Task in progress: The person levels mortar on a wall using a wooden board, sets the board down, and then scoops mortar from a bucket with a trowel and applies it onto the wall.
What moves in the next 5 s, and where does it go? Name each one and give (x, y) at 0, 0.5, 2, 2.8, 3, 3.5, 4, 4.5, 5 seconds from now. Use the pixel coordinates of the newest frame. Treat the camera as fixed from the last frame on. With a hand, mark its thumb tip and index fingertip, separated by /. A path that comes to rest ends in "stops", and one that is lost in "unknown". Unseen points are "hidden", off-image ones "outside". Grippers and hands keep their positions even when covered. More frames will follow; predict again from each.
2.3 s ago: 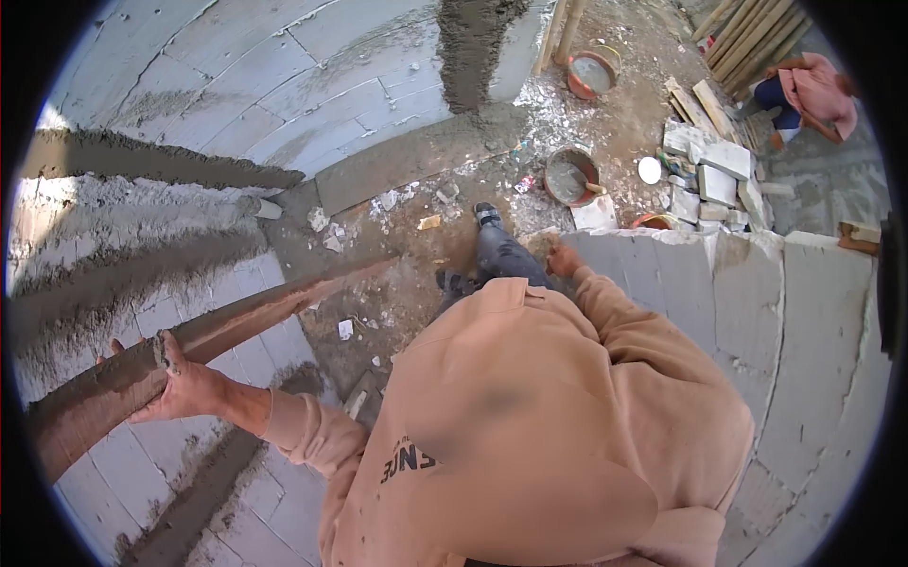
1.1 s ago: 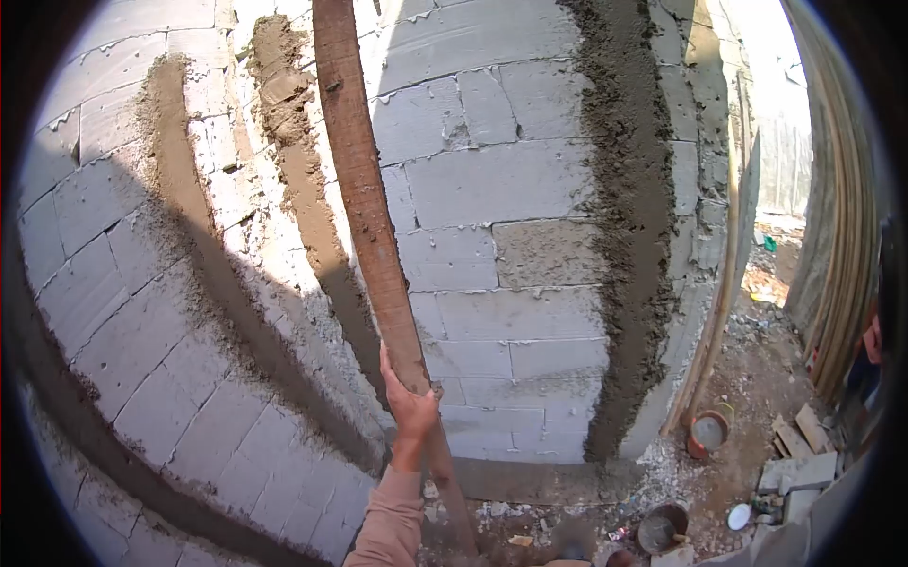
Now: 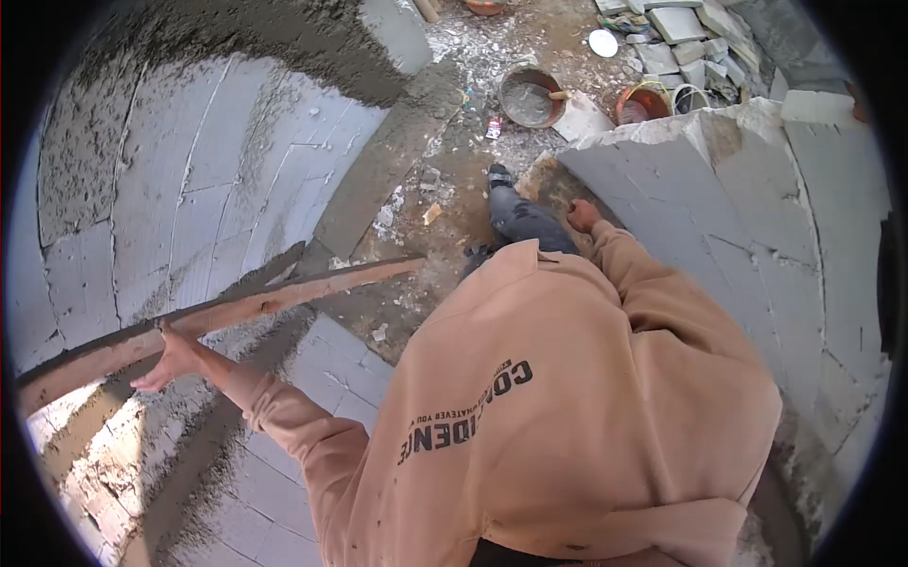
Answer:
long wooden board: (191, 325) (246, 304) stops
small orange bucket: hidden hidden (581, 389) (569, 373) (569, 369) (561, 294) (532, 154) (540, 105) (535, 89)
left hand: (158, 312)/(135, 378) (288, 231)/(284, 212) (392, 276)/(403, 259) (424, 370)/(420, 366) (410, 377)/(407, 373) (380, 351)/(379, 345) (374, 356)/(374, 355) (386, 329)/(389, 331) (365, 269)/(367, 270)
right hand: (568, 216)/(570, 212) (583, 197)/(589, 192) (550, 383)/(548, 382) (554, 379)/(553, 377) (571, 375)/(572, 373) (574, 288)/(575, 270) (545, 124)/(547, 114) (542, 77)/(542, 76) (551, 72)/(548, 65)

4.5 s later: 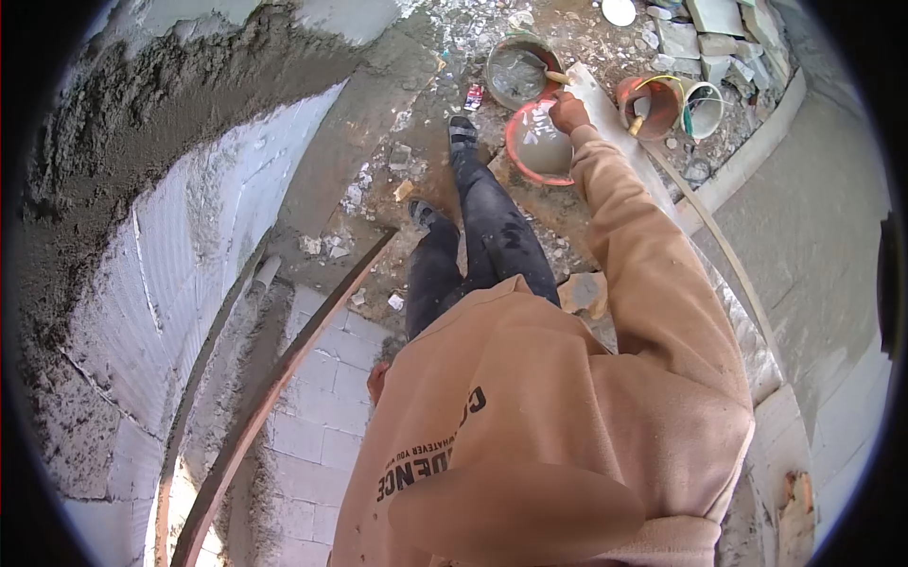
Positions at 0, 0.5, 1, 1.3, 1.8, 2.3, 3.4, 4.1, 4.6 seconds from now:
small orange bucket: (545, 140) (541, 130) (543, 196) (541, 267) (531, 312) (528, 312) hidden (542, 332) (542, 332)
left hand: (386, 368)/(388, 366) (364, 341)/(364, 334) (332, 297)/(331, 289) (324, 308)/(324, 300) (432, 360)/(430, 348) (492, 378)/(488, 366) (348, 334)/(353, 333) (374, 286)/(376, 286) (365, 316)/(366, 313)
right hand: (554, 103)/(552, 95) (569, 107)/(566, 91) (580, 248)/(590, 235) (568, 313)/(569, 308) (543, 346)/(546, 343) (540, 342)/(539, 339) (528, 268)/(530, 267) (507, 37)/(511, 29) (511, 105)/(513, 97)

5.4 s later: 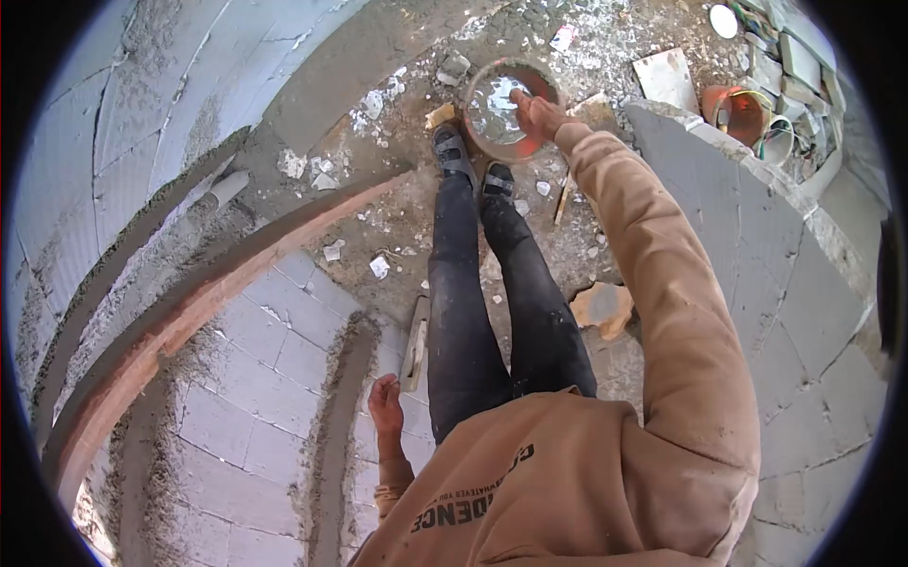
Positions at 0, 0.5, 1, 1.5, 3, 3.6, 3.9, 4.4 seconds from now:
mortar-stained bucket with green handle: (511, 109) (493, 116) stops
wooden-handled trowel: (519, 96) (493, 112) (496, 131) (475, 113) (490, 125) (498, 123) (495, 127) (490, 130)
left hand: (394, 385)/(392, 378) (419, 348)/(418, 341) (412, 348)/(411, 342) (407, 334)/(405, 328) (377, 328)/(379, 323) (380, 314)/(379, 306) (385, 317)/(384, 310) (389, 325)/(386, 318)
right hand: (514, 103)/(514, 99) (503, 121)/(506, 118) (502, 133)/(511, 138) (485, 116)/(491, 119) (482, 137)/(487, 138) (486, 135)/(496, 138) (491, 138)/(499, 136) (484, 136)/(490, 136)

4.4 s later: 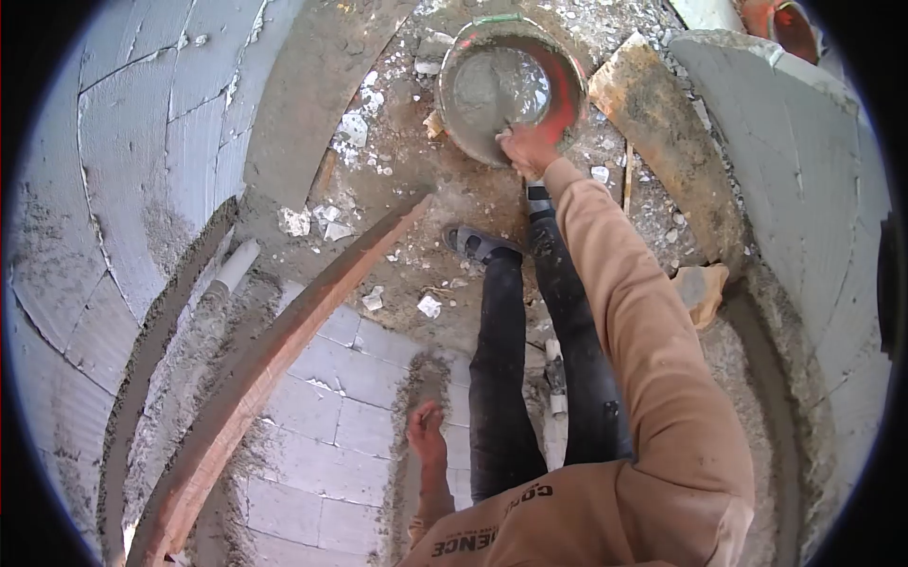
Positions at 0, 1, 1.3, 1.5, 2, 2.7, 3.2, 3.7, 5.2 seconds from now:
wooden-handled trowel: (505, 125) (495, 104) (528, 88) (591, 37) outside (259, 11) (515, 108) (506, 110) (537, 99)
left hand: (437, 414)/(433, 405) (438, 411)/(435, 401) (423, 426)/(419, 415) (380, 444)/(376, 434) (333, 444)/(330, 433) (320, 442)/(317, 432) (349, 420)/(349, 409) (338, 425)/(336, 414) (337, 424)/(337, 414)
right hand: (502, 131)/(511, 128) (492, 121)/(493, 127) (519, 127)/(521, 126) (575, 100)/(567, 100) outside (233, 71)/(250, 37) (510, 118)/(523, 122) (501, 141)/(501, 144) (523, 118)/(539, 115)

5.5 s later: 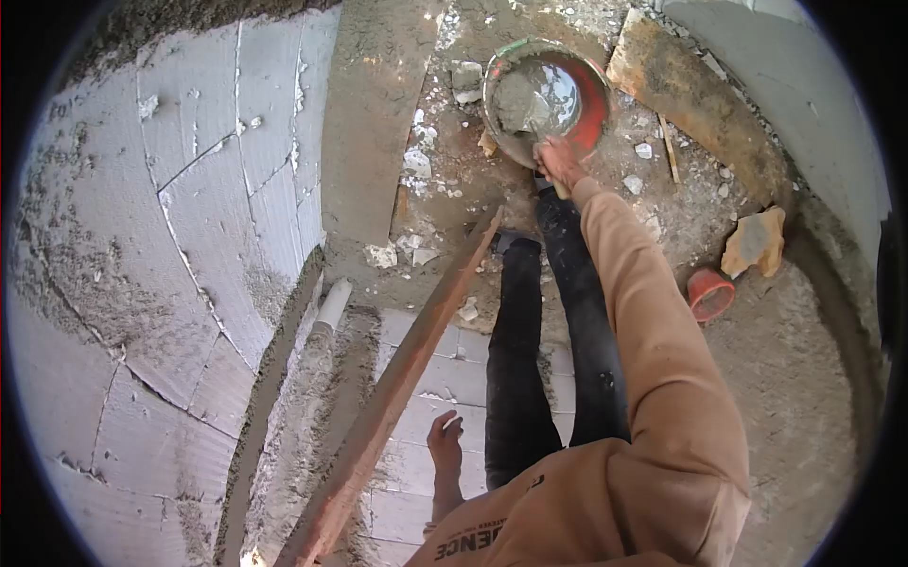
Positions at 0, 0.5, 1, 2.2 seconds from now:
wooden-handled trowel: (529, 125) hidden hidden (553, 166)
left hand: (458, 424)/(455, 415) (423, 460)/(418, 451) (434, 477)/(430, 470) (462, 451)/(458, 441)
right hand: (533, 145)/(539, 156) (791, 218)/(781, 149) unknown

